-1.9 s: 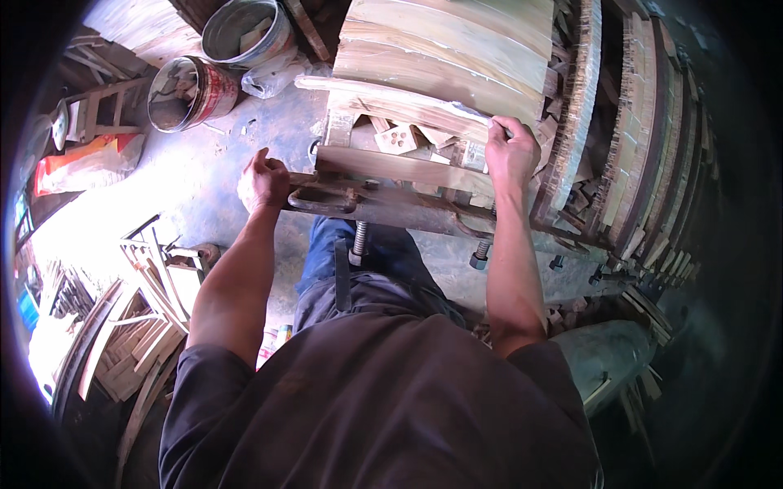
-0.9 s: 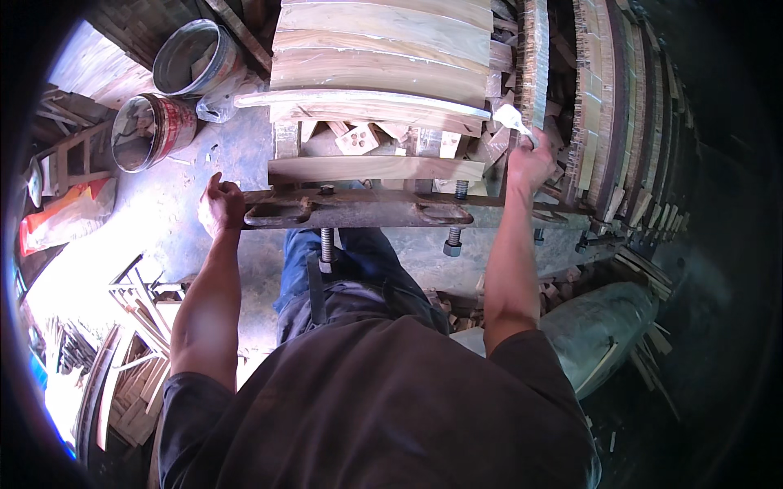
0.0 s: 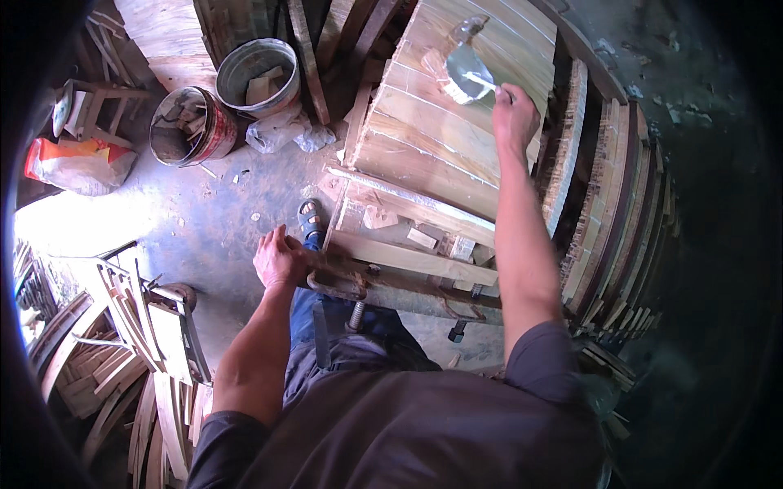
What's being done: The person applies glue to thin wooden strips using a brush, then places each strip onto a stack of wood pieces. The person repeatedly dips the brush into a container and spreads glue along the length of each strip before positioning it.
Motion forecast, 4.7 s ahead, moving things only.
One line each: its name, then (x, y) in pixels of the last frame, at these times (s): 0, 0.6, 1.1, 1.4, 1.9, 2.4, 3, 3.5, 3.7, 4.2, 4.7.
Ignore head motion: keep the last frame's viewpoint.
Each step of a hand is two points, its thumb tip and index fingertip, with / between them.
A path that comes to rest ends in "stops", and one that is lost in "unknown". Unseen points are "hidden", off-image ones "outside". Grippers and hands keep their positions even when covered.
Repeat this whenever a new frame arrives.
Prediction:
glue brush: (486, 83) (490, 86) (404, 174) (443, 200) (335, 168) (326, 173) (389, 196) (454, 217) (348, 189) (509, 246) (506, 242)
left hand: (288, 240)/(283, 227) (290, 242)/(286, 231) (287, 237)/(283, 226) (288, 236)/(285, 227) (291, 237)/(287, 226) (295, 238)/(291, 231) (291, 237)/(285, 226) (320, 177)/(318, 157) (317, 178)/(317, 161) (308, 187)/(308, 169) (304, 190)/(305, 174)
right hand: (500, 93)/(505, 90) (511, 91)/(509, 101) (434, 173)/(430, 178) (460, 202)/(460, 200) (361, 169)/(359, 170) (356, 180)/(353, 180) (404, 215)/(405, 209) (460, 234)/(458, 232) (379, 211)/(380, 206) (509, 260)/(510, 259) (517, 254)/(514, 254)

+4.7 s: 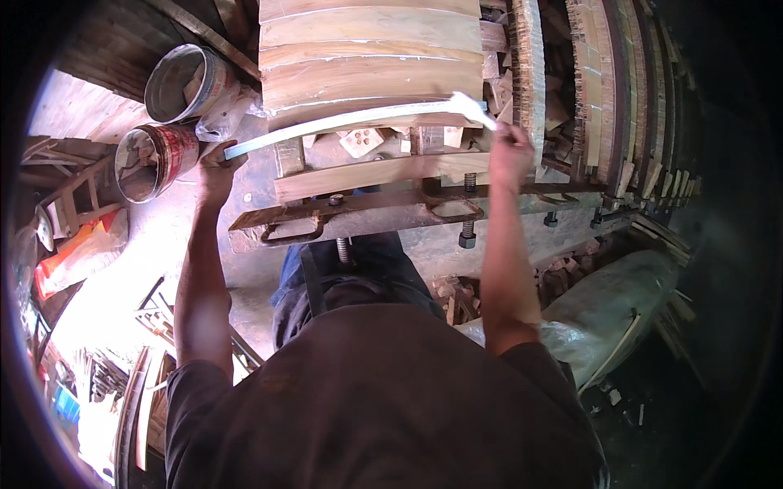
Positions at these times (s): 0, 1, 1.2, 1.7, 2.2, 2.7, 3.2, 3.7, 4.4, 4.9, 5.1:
glue brush: (478, 115) (416, 116) (295, 141) (400, 117) (504, 84) (506, 119) (498, 114) (506, 125) (507, 138) (524, 104) (515, 73)
thin pale wooden strip: (349, 121) (350, 120) (349, 122) (347, 123) (353, 122) (373, 146) (373, 138) stops
thin pale wooden strip: (382, 170) (382, 170) (382, 170) (382, 170) (382, 170) (382, 170) (382, 170) (382, 170) (382, 170) (371, 119) (368, 105)
left hand: (244, 156)/(239, 141) (249, 156)/(241, 142) (250, 154)/(242, 140) (254, 158)/(246, 143) (249, 163)/(241, 148) (270, 169)/(269, 169) (267, 158)/(269, 160) (264, 166)/(264, 155) (282, 189)/(277, 187) (258, 153)/(250, 137) (260, 131)/(251, 118)
right hand: (498, 125)/(494, 127) (429, 134)/(433, 124) (317, 156)/(312, 145) (425, 134)/(424, 123) (516, 110)/(504, 106) (518, 137)/(505, 141) (507, 137)/(502, 135) (511, 150)/(503, 145) (512, 159)/(507, 155) (527, 130)/(518, 122) (527, 100)/(518, 96)

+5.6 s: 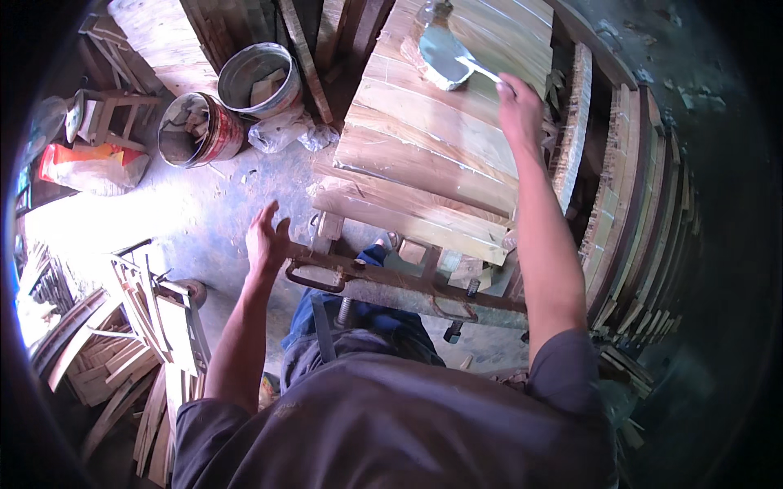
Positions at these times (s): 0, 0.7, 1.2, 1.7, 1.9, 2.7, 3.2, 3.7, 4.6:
glue brush: (481, 70) (475, 64) (470, 105) (352, 172) (364, 177) (482, 213) (521, 230) (439, 219) (373, 200)
left hand: (288, 220)/(277, 202) (282, 225)/(277, 217) (285, 224)/(279, 216) (304, 203)/(298, 182) (322, 183)/(324, 157) (317, 176)/(320, 159) (309, 175)/(313, 158) (312, 183)/(316, 166) (326, 194)/(324, 174)
right hand: (502, 86)/(503, 77) (492, 63)/(487, 66) (487, 108)/(476, 110) (375, 170)/(376, 170) (396, 177)/(397, 176) (501, 223)/(502, 220) (531, 244)/(533, 241) (444, 235)/(449, 226) (386, 223)/(386, 212)

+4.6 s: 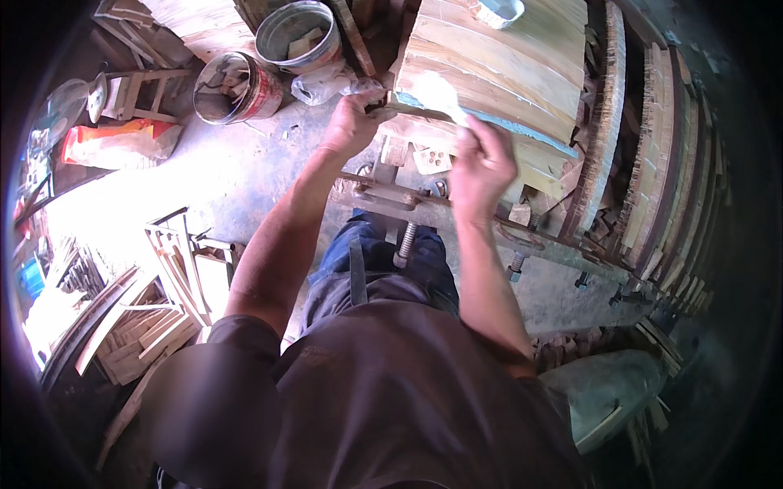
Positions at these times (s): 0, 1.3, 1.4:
glue brush: (450, 106) (581, 163) (571, 159)
left hand: (393, 114)/(389, 97) (365, 124)/(367, 107) (364, 125)/(365, 108)
right hand: (463, 130)/(464, 117) (585, 179)/(585, 173) (574, 177)/(574, 168)

